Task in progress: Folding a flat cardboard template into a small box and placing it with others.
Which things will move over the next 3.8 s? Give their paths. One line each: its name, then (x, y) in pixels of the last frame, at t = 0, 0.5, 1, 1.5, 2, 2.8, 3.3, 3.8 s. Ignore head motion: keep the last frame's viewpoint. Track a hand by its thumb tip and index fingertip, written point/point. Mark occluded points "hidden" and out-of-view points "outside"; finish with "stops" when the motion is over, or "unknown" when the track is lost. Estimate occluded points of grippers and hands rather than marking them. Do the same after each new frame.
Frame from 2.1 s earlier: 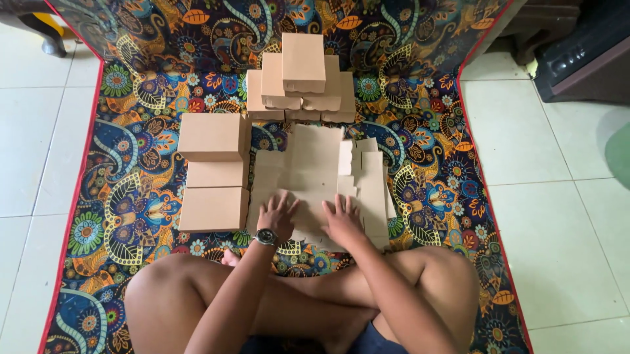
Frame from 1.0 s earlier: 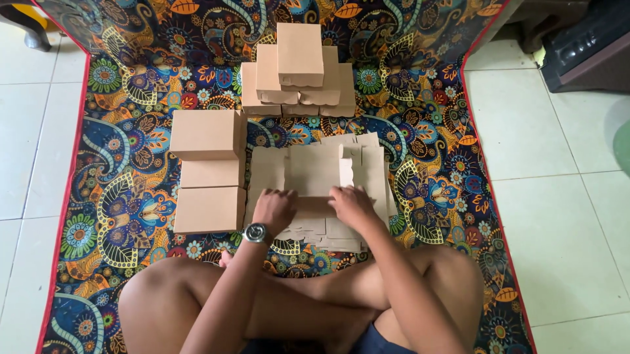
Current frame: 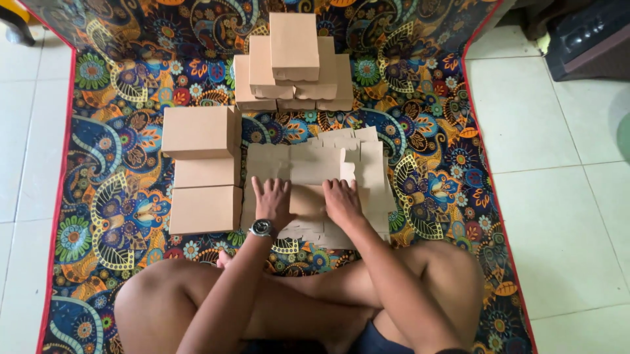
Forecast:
brown cardboard box template: (314, 183) (313, 195) (310, 201) (311, 207) (312, 212) (314, 211) (310, 210) (315, 208)
left hand: (296, 215)/(287, 182) (296, 207)/(284, 199) (287, 175)/(273, 165) (278, 186)/(287, 173) (300, 184)/(299, 185) (294, 206)/(300, 189) (293, 213)/(298, 194) (286, 170)/(280, 149)
right hand: (329, 203)/(328, 191) (325, 206)/(334, 197) (342, 186)/(343, 175) (349, 176)/(337, 170) (317, 183)/(314, 172) (335, 210)/(331, 202) (304, 195)/(315, 184) (378, 164)/(377, 165)

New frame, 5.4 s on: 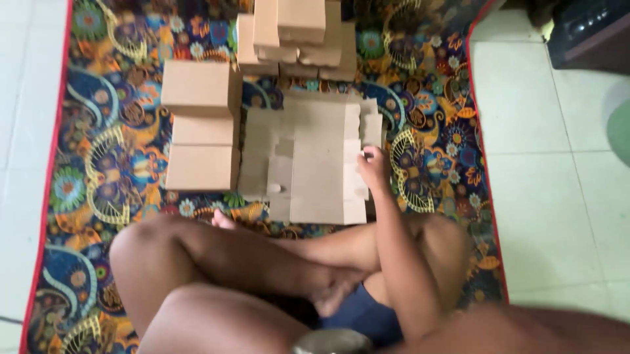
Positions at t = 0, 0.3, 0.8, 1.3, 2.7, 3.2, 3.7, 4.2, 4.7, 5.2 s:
brown cardboard box template: (318, 160) (322, 155) (326, 152) (328, 141) (332, 142) (332, 141) (333, 143) (315, 132) (303, 131) (305, 129)
right hand: (358, 153)/(364, 146) (354, 155)/(359, 148) (295, 216)/(292, 202) (304, 184)/(305, 184) (309, 186)/(308, 174) (305, 183)/(307, 171) (308, 192)/(304, 189) (353, 168)/(372, 157) (332, 166)/(334, 173) (324, 169)/(324, 177)

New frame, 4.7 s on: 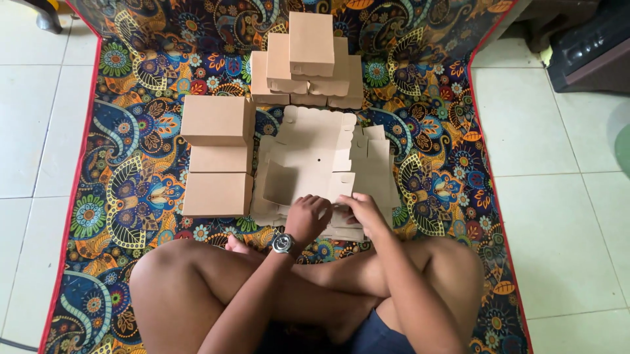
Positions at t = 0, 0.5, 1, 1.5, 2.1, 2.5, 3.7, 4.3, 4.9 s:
brown cardboard box template: (311, 161) (314, 160) (316, 160) (315, 161) (334, 162) (331, 182) (349, 188) (342, 191) (340, 194)
left hand: (329, 206)/(328, 206) (320, 198)/(325, 193) (324, 201)/(331, 192) (326, 198)/(330, 192) (295, 179)/(272, 159) (317, 205)/(303, 171) (317, 192)/(316, 196) (314, 201)/(312, 202) (308, 201)/(306, 203)
right hand: (339, 195)/(341, 201) (333, 198)/(333, 206) (331, 198)/(330, 208) (329, 199)/(330, 196) (348, 191)/(362, 173) (354, 182)/(374, 168) (327, 197)/(329, 187) (313, 210)/(318, 198) (324, 192)/(318, 187)

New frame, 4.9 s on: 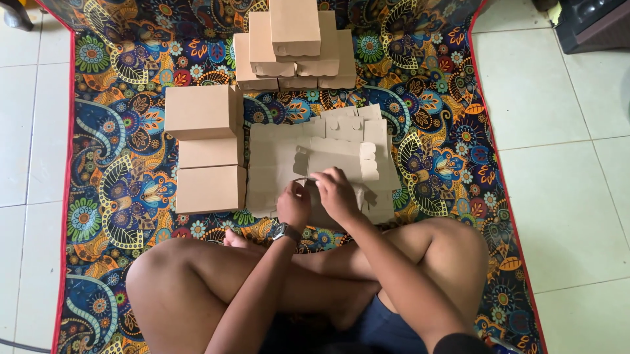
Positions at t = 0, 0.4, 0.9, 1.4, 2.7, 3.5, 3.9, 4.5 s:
brown cardboard box template: (336, 183) (333, 184) (336, 185) (337, 188) (336, 191) (312, 163) (302, 172) (300, 174)
left hand: (305, 191)/(303, 194) (306, 191)/(304, 193) (305, 191)/(302, 194) (305, 191)/(304, 191) (306, 194)/(305, 190) (297, 173)/(279, 167) (316, 178)/(312, 167) (305, 180)/(307, 162)
right hand: (319, 182)/(312, 177) (302, 184)/(297, 183) (310, 180)/(309, 183) (311, 182)/(309, 184) (330, 178)/(329, 174) (327, 176)/(349, 160) (321, 198)/(337, 180) (329, 198)/(330, 201)

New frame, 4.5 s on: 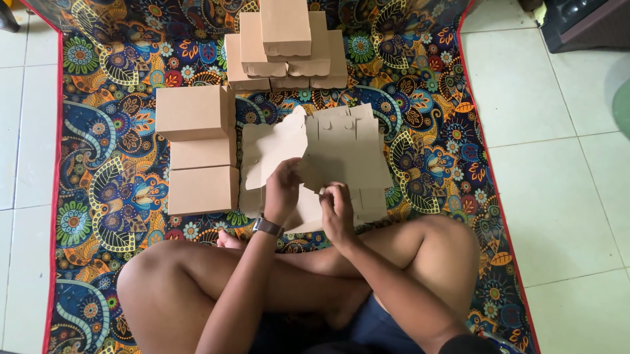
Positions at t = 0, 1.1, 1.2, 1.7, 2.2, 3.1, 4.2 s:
brown cardboard box template: (292, 172) (292, 177) (292, 177) (298, 181) (307, 172) (334, 186) (338, 194)
left hand: (297, 178)/(299, 160) (320, 188)/(319, 180) (318, 188)/(318, 180) (328, 198)/(327, 194) (263, 157)/(259, 156) (305, 172)/(298, 157) (313, 173)/(317, 172)
right hand: (322, 195)/(323, 199) (328, 181)/(325, 187) (332, 178)/(326, 184) (320, 181)/(328, 182) (332, 186)/(348, 168) (311, 176)/(318, 166) (335, 170)/(338, 183)

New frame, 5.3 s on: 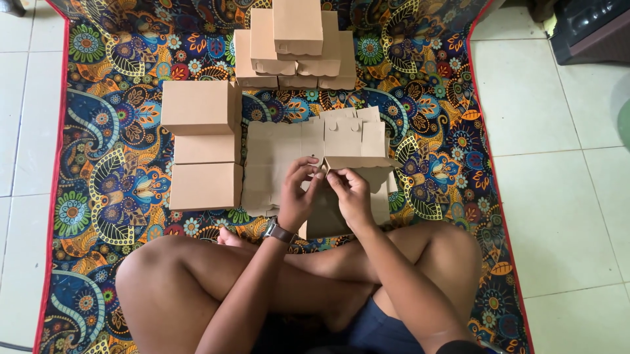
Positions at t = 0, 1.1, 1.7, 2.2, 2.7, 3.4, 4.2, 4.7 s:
brown cardboard box template: (343, 191) (320, 185) (313, 178) (295, 175) (298, 167) (298, 164) (319, 168) (319, 172)
left hand: (322, 174)/(323, 174) (289, 162)/(287, 152) (316, 166)/(303, 172) (322, 179)/(312, 167) (320, 178)/(320, 173) (328, 181)/(322, 166) (303, 170)/(289, 155) (285, 176)/(289, 146)
right hand: (329, 175)/(327, 176) (337, 171)/(345, 167) (344, 163)/(349, 170) (327, 183)/(331, 184) (328, 175)/(331, 179) (330, 176)/(329, 176) (335, 177)/(343, 161) (350, 168)/(350, 145)

